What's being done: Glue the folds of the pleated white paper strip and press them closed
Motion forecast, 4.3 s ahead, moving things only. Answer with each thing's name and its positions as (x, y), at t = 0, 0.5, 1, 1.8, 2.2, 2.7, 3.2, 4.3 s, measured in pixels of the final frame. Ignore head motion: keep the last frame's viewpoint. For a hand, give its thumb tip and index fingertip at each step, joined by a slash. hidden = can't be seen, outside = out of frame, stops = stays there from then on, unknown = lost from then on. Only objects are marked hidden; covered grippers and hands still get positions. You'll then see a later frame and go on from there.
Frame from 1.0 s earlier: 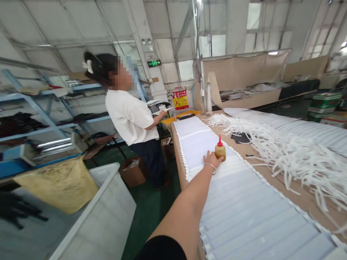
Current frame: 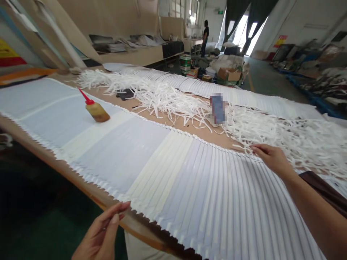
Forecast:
thin white strip: (244, 148) (239, 142) (256, 187) (231, 228) (228, 219) (229, 213) (207, 179) (206, 180)
right hand: (252, 148)/(249, 149) (241, 143)/(241, 147) (248, 216)/(249, 221) (203, 236)/(206, 241) (200, 217)/(203, 220) (200, 215)/(203, 217) (209, 172)/(211, 172) (212, 149)/(213, 150)

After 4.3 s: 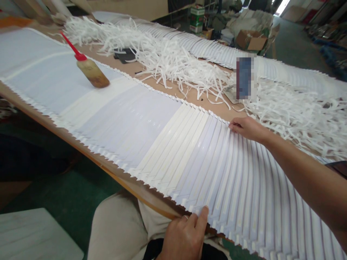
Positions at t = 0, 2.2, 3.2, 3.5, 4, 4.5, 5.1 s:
thin white strip: (221, 160) (234, 165) hidden hidden hidden hidden hidden
thin white strip: hidden (259, 174) (234, 221) (233, 206) (244, 206) (217, 195) (212, 187)
right hand: (230, 127)/(230, 130) (265, 172)/(264, 174) (234, 223)/(235, 232) (238, 200)/(241, 206) (227, 231)/(214, 216) (213, 200)/(215, 204) (210, 186)/(213, 190)

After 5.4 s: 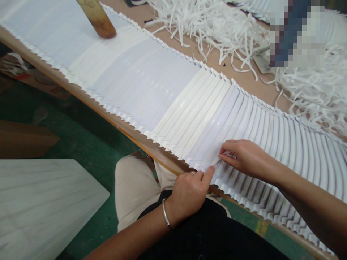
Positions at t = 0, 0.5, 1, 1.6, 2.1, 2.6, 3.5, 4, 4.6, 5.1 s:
thin white strip: (224, 153) (232, 133) (232, 130) (230, 129) (230, 129) (229, 130) (236, 130) hidden hidden hidden
thin white strip: hidden hidden hidden hidden hidden hidden (262, 141) (249, 156) (249, 149) (224, 136)
left hand: (203, 181)/(212, 168) (200, 181)/(210, 167) (200, 180)/(210, 167) (199, 179)/(210, 167) (197, 179)/(209, 167) (196, 179)/(209, 167) (218, 173)/(224, 164) (215, 181)/(212, 192) (200, 178)/(204, 173) (195, 177)/(205, 164)
right hand: (221, 155)/(223, 159) (239, 120)/(240, 122) (237, 120)/(238, 123) (246, 99)/(248, 102) (248, 96)/(248, 99) (252, 94)/(253, 96) (238, 157)/(239, 162) (223, 177)/(225, 181) (214, 156)/(216, 159) (224, 138)/(225, 140)

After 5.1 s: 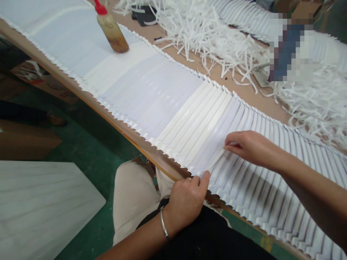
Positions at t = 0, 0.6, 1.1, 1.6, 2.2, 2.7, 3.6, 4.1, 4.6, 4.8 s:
thin white strip: (227, 146) (228, 135) (227, 134) (224, 135) (225, 136) hidden hidden hidden hidden hidden
thin white strip: hidden hidden hidden hidden (252, 85) (258, 94) (239, 167) (228, 153) (226, 148) (218, 144)
left hand: (197, 186)/(207, 173) (197, 185)/(206, 173) (195, 185)/(206, 172) (196, 183)/(207, 172) (197, 179)/(208, 174) (213, 180)/(220, 180) (214, 191)/(212, 201) (194, 181)/(195, 188) (192, 181)/(201, 167) (190, 181)/(200, 167)
right hand: (226, 147)/(227, 150) (234, 126)/(236, 127) (245, 110)/(246, 111) (243, 106)/(244, 108) (257, 95)/(256, 95) (265, 109)/(269, 116) (220, 187)/(222, 190) (211, 162)/(211, 165) (212, 157)/(214, 161) (218, 146)/(218, 149)

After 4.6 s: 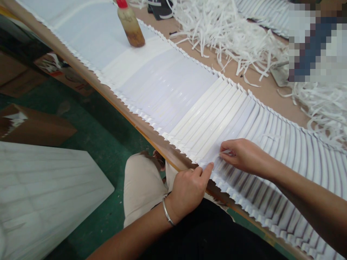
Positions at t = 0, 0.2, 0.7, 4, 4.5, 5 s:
thin white strip: (238, 147) (230, 143) (233, 130) hidden hidden hidden
right hand: (222, 155)/(224, 159) (230, 145)/(230, 148) (242, 122)/(242, 124) unknown

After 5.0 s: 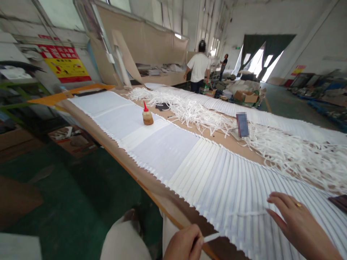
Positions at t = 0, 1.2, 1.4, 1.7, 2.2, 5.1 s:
thin white strip: (239, 214) (217, 187) (216, 187) (215, 181) (215, 170) hidden
left hand: (201, 243)/(199, 251) (197, 215)/(200, 216) (198, 217)/(204, 206) (197, 220)/(203, 204) (195, 221)/(202, 205) (216, 218)/(219, 227)
right hand: (268, 213)/(266, 208) (210, 193)/(211, 196) (209, 193)/(211, 196) (212, 185)/(213, 187) (218, 163)/(219, 165) unknown

